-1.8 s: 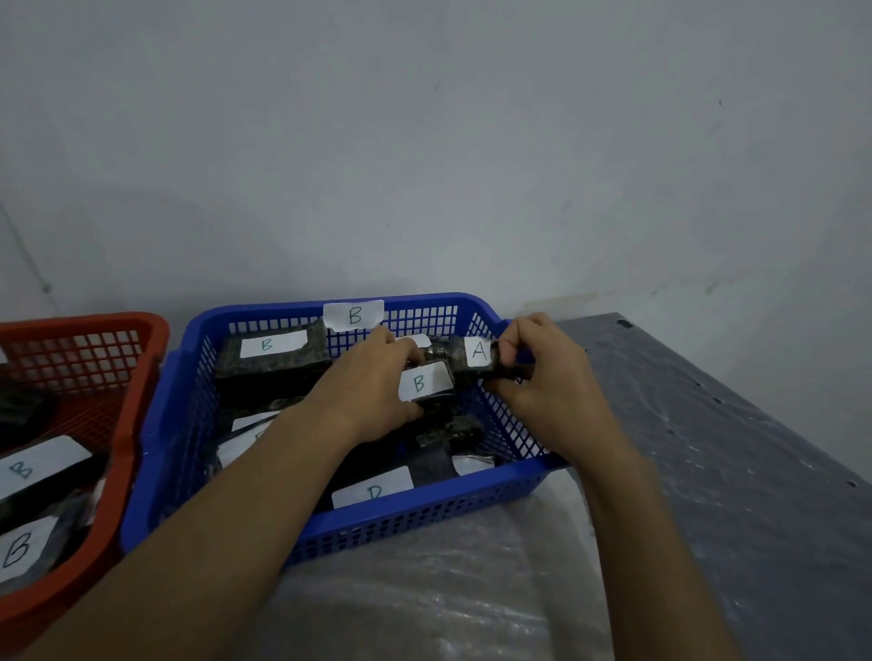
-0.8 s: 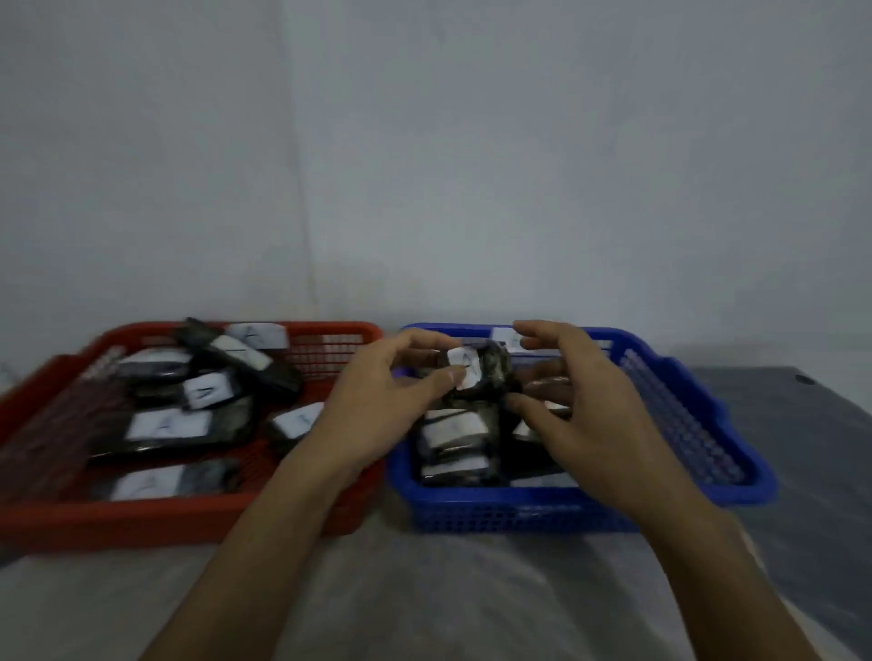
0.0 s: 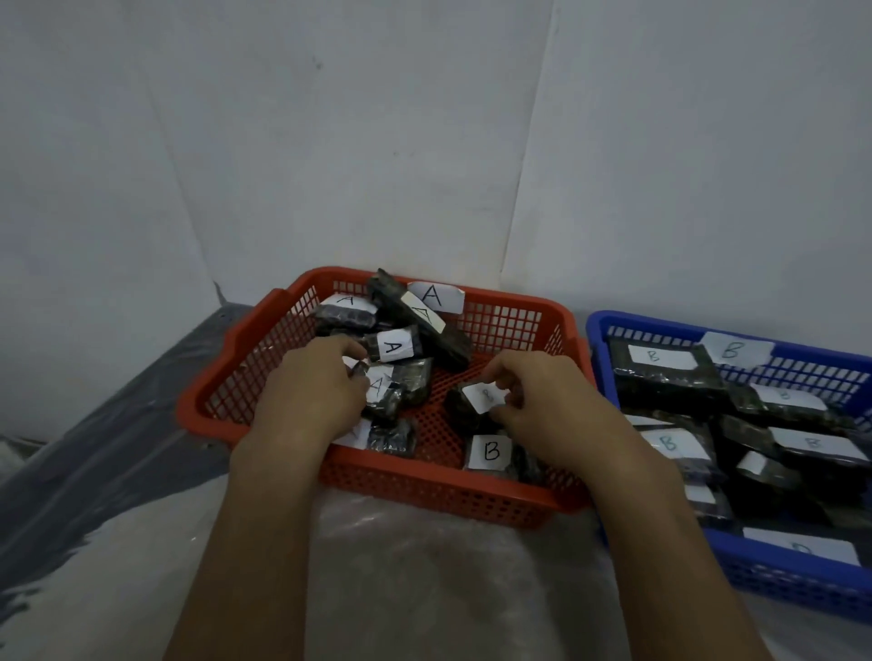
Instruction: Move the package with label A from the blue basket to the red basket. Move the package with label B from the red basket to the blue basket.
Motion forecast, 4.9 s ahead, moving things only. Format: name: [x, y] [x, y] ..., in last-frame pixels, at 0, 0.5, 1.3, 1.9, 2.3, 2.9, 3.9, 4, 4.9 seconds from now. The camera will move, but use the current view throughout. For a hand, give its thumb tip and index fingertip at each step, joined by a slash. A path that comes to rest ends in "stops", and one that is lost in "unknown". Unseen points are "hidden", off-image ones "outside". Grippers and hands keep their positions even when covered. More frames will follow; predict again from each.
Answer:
black block package with green B label: [478, 403] [476, 405] [780, 388] [680, 421] [682, 410] stops
oblong package with large blue A label: outside outside outside outside outside outside [778, 371] [675, 362] [478, 376]
left hand: [367, 373]/[370, 351] [405, 338]/[417, 322] [651, 411]/[671, 396] [668, 457]/[708, 458] [814, 512]/[855, 515] [846, 490]/outside [771, 406]/[783, 320] [652, 399]/[665, 327] [493, 399]/[454, 364]
right hand: [496, 408]/[477, 372] [490, 414]/[452, 372] [796, 423]/[800, 347] [720, 436]/[721, 380] outside outside outside/[864, 367] [813, 363]/[775, 356] [555, 417]/[532, 413]

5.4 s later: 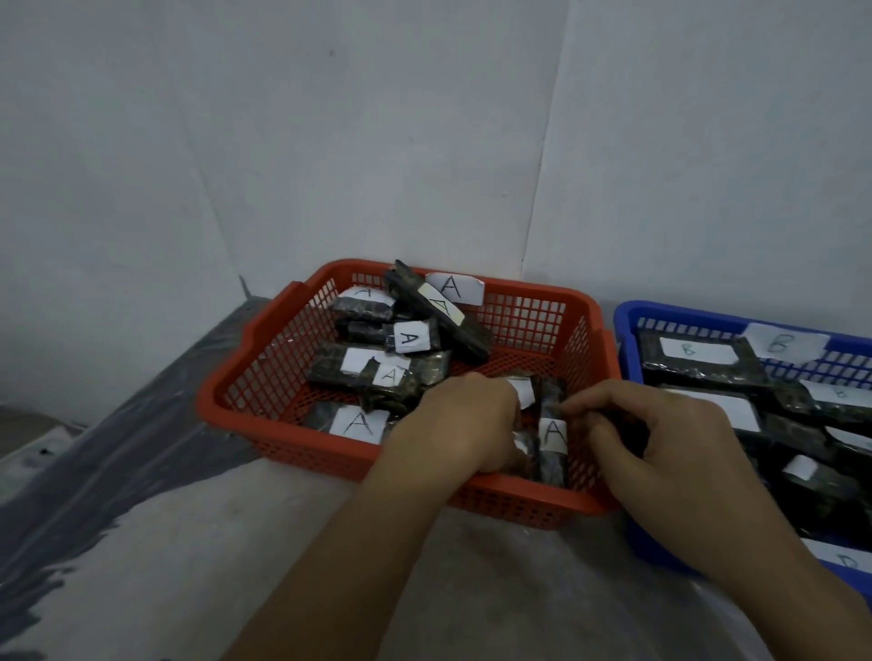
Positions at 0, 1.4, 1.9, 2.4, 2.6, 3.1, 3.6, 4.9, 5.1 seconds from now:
gray square package with black B label: [519, 450] outside outside outside stops
flat square package with black A label: outside outside outside outside outside outside outside outside [675, 353]
small block package with green B label: [813, 476] [813, 476] [813, 476] [840, 492] [856, 506] [849, 496] [808, 494] stops
left hand: [534, 454]/[525, 421] [826, 461]/outside [798, 458]/[845, 463] outside/[846, 468] outside outside [869, 527]/[856, 435] [840, 366]/[813, 334] [640, 357]/[646, 330]
right hand: [582, 415]/[555, 409] outside outside outside outside outside outside outside [819, 395]/[801, 378]

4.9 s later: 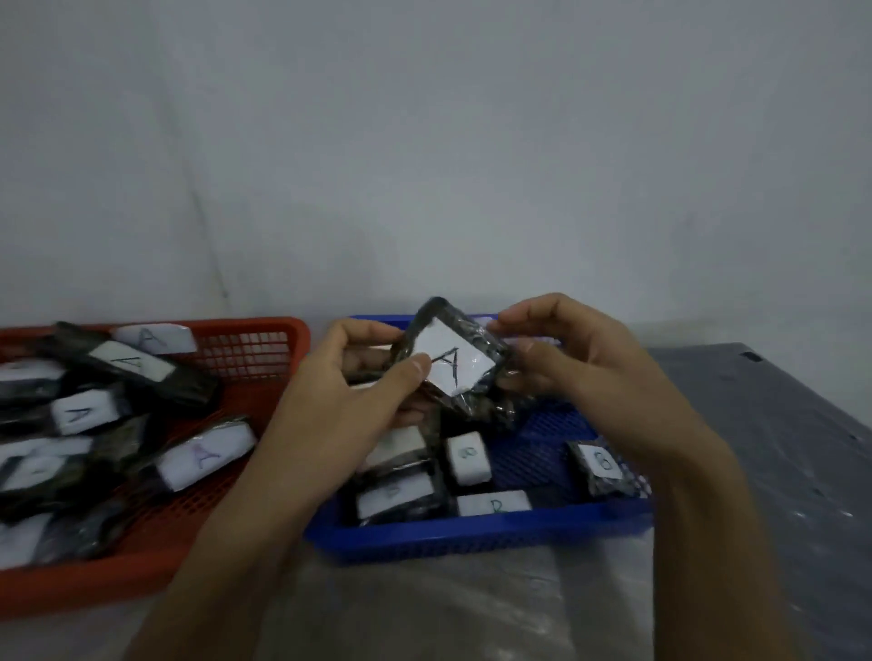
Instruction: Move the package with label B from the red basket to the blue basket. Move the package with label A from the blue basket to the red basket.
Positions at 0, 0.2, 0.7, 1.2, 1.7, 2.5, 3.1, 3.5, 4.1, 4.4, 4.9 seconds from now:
flat square package with black A label: [451, 358] [263, 385] outside outside outside outside stops
black rectangular package with green B label: [523, 401] [523, 401] [523, 401] [523, 401] [523, 401] [523, 401] [523, 401] [523, 401] [521, 396] [541, 411] [533, 445]
left hand: [420, 358]/[405, 335] [250, 392]/[253, 364] outside outside [65, 452]/[89, 432] [278, 484]/[274, 437] [267, 493]/[246, 487] [258, 434]/[254, 434] [518, 402]/[522, 369] [535, 436]/[536, 398] [517, 445]/[536, 405]
right hand: [518, 341]/[501, 327] [393, 389]/[358, 382] [230, 433]/[210, 435] [192, 457]/[174, 462] [233, 416]/[190, 422] [288, 368]/[253, 359] [261, 387]/[224, 382] [261, 386]/[226, 380] [606, 412]/[584, 385] [578, 414]/[560, 384] [591, 426]/[568, 407]

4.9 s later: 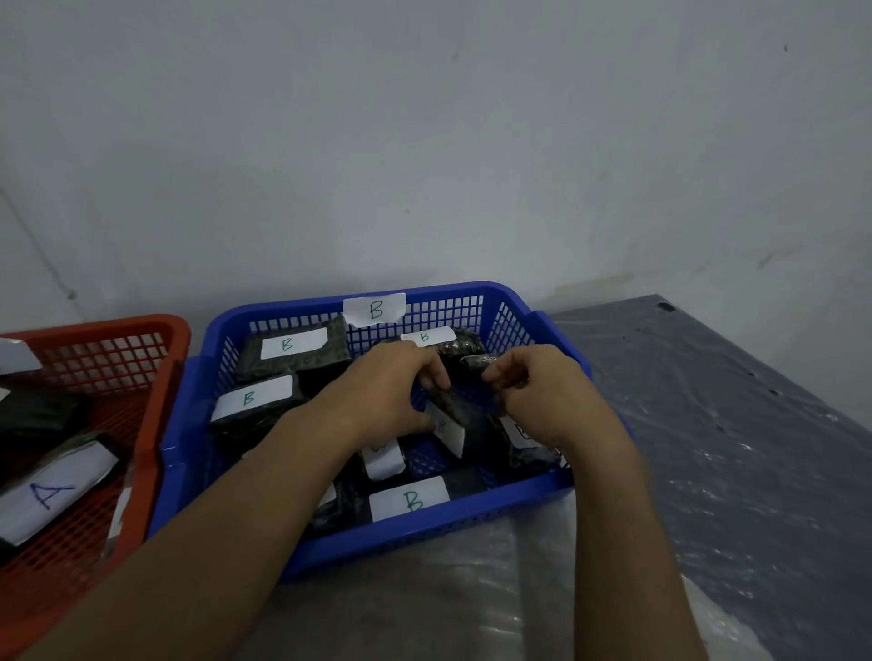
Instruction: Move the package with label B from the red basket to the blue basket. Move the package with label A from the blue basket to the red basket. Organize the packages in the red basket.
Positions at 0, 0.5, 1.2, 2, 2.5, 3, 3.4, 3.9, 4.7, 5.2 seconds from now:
small package covered by white A label: [477, 363] [479, 380] [471, 358] [444, 335] [96, 439] outside outside stops
small narrow package with green B label: hidden [397, 388] [407, 408] [398, 398] stops
long dark package with cream A label: [30, 409] [30, 409] [30, 409] [30, 409] [30, 409] [30, 409] [30, 409] [30, 409] outside [62, 391]
left hand: [435, 428]/[453, 383] [389, 414]/[390, 352] [387, 413]/[405, 399] [420, 366]/[422, 310] [104, 465]/[101, 370] outside outside outside outside outside
right hand: [510, 397]/[486, 380] [505, 378]/[496, 368] [487, 357]/[490, 328] [463, 338]/[466, 305] [186, 404]/[165, 376] outside outside outside outside [83, 393]/[75, 355]

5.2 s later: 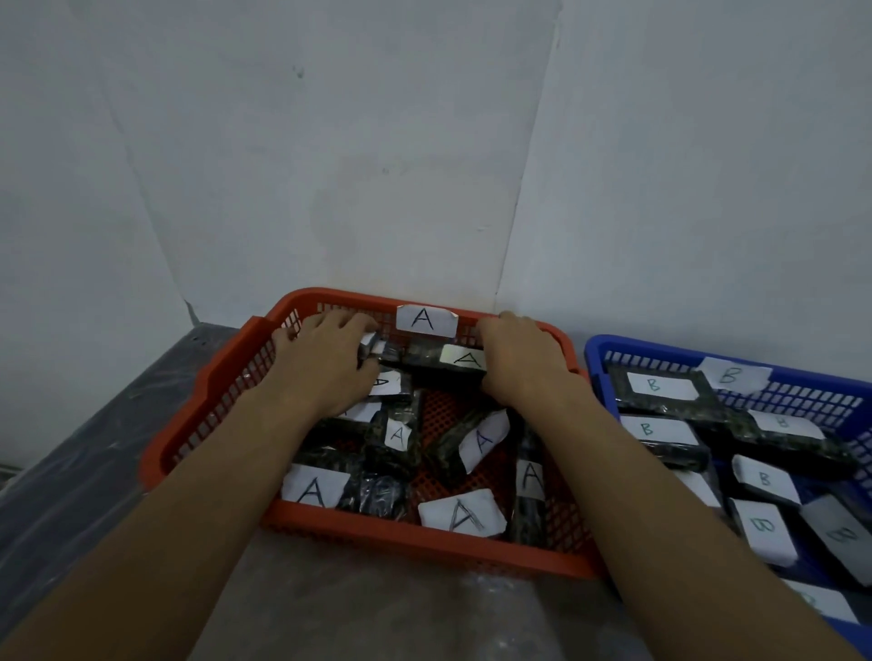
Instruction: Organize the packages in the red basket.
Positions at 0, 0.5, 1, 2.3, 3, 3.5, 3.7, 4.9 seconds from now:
long dark package with cream A label: [456, 358] [458, 369] [461, 381] stops
small slim package with square black A label: [387, 383] [375, 384] [357, 407] [357, 407] [365, 431] [417, 399] [430, 382] [427, 389]
gray wrapped package with blue A label: [371, 345] [335, 342] [340, 338] [353, 350] stops
small shiny package with black A label: hidden hidden hidden [342, 382] [323, 392] [325, 389] [329, 392] hidden
dark package with thin-lettered A label: hidden [369, 348] [372, 347] [404, 393] [384, 390] [384, 390] [384, 390] [383, 402]
long olive package with blue A label: [360, 413] [360, 413] [360, 413] [360, 413] [322, 431] [327, 437] stops
left hand: [377, 352]/[375, 321] [306, 353]/[336, 316] [307, 330]/[345, 313] [342, 401]/[361, 353] [310, 426]/[308, 369] [317, 388]/[307, 359] [345, 409]/[343, 398] [341, 408]/[380, 402]
right hand: [486, 368]/[484, 337] [394, 385]/[375, 359] [367, 347]/[396, 377] [435, 398]/[422, 394] [371, 432]/[369, 415] [419, 392]/[415, 382] [438, 369]/[429, 366] [436, 375]/[424, 369]

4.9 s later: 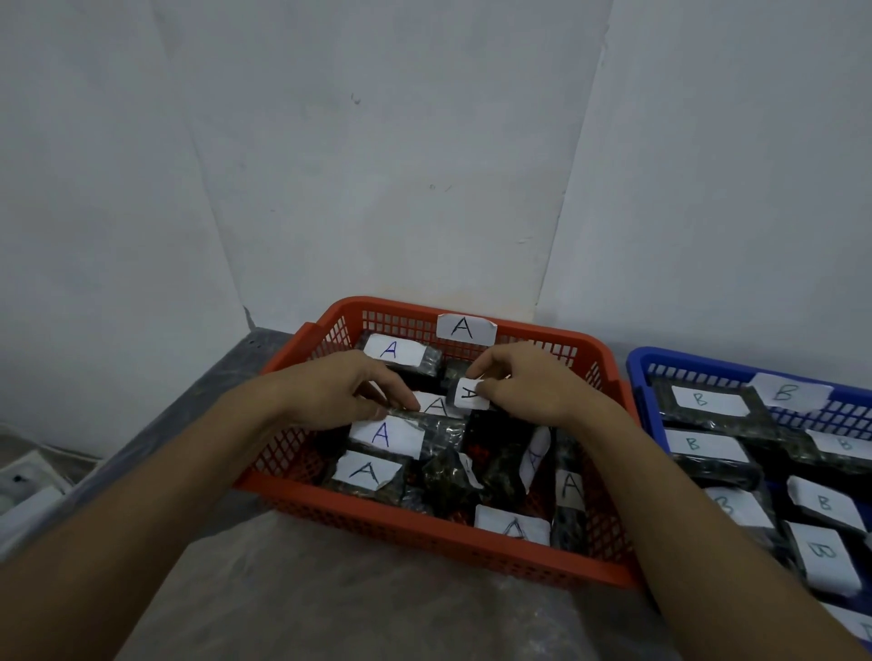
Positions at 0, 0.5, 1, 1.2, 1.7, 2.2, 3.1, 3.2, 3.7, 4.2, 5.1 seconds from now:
small dark package labeled A: [454, 476] [454, 476] [408, 452] [394, 478] [418, 482] [475, 502] stops
oblong package with large blue A label: [527, 459] [527, 459] [527, 459] [527, 459] [527, 459] [527, 459] [527, 459] [527, 459] [530, 458] [533, 456] [544, 447]
flat square package with black A label: [367, 473] [366, 479] [315, 453] [316, 456] [327, 466] [335, 474] [324, 448] [323, 445] [317, 431] [317, 431] hidden
small slim package with square black A label: [471, 394] [452, 404] hidden hidden hidden [472, 412] [490, 442] [490, 439] [496, 427] [502, 429] [519, 436]
dark package with thin-lettered A label: [431, 405] [413, 411] [413, 411] [413, 411] [413, 411] [413, 411] [467, 415] [464, 415] hidden hidden hidden
left hand: [386, 410]/[423, 406] [384, 464]/[369, 443] [299, 408]/[329, 402] [307, 408]/[326, 390] [330, 455]/[359, 432] [369, 442]/[390, 427] [477, 421]/[486, 401] [477, 424]/[484, 404] [484, 419]/[473, 427] [512, 434]/[505, 424] [489, 442]/[506, 449]
right hand: [477, 382]/[465, 376] [458, 389]/[445, 379] [380, 490]/[390, 464] [403, 482]/[355, 473] [424, 488]/[368, 475] [472, 412]/[456, 386] [492, 426]/[484, 395] [499, 417]/[483, 385] [480, 435]/[496, 414] [546, 424]/[539, 402] [552, 396]/[543, 376]

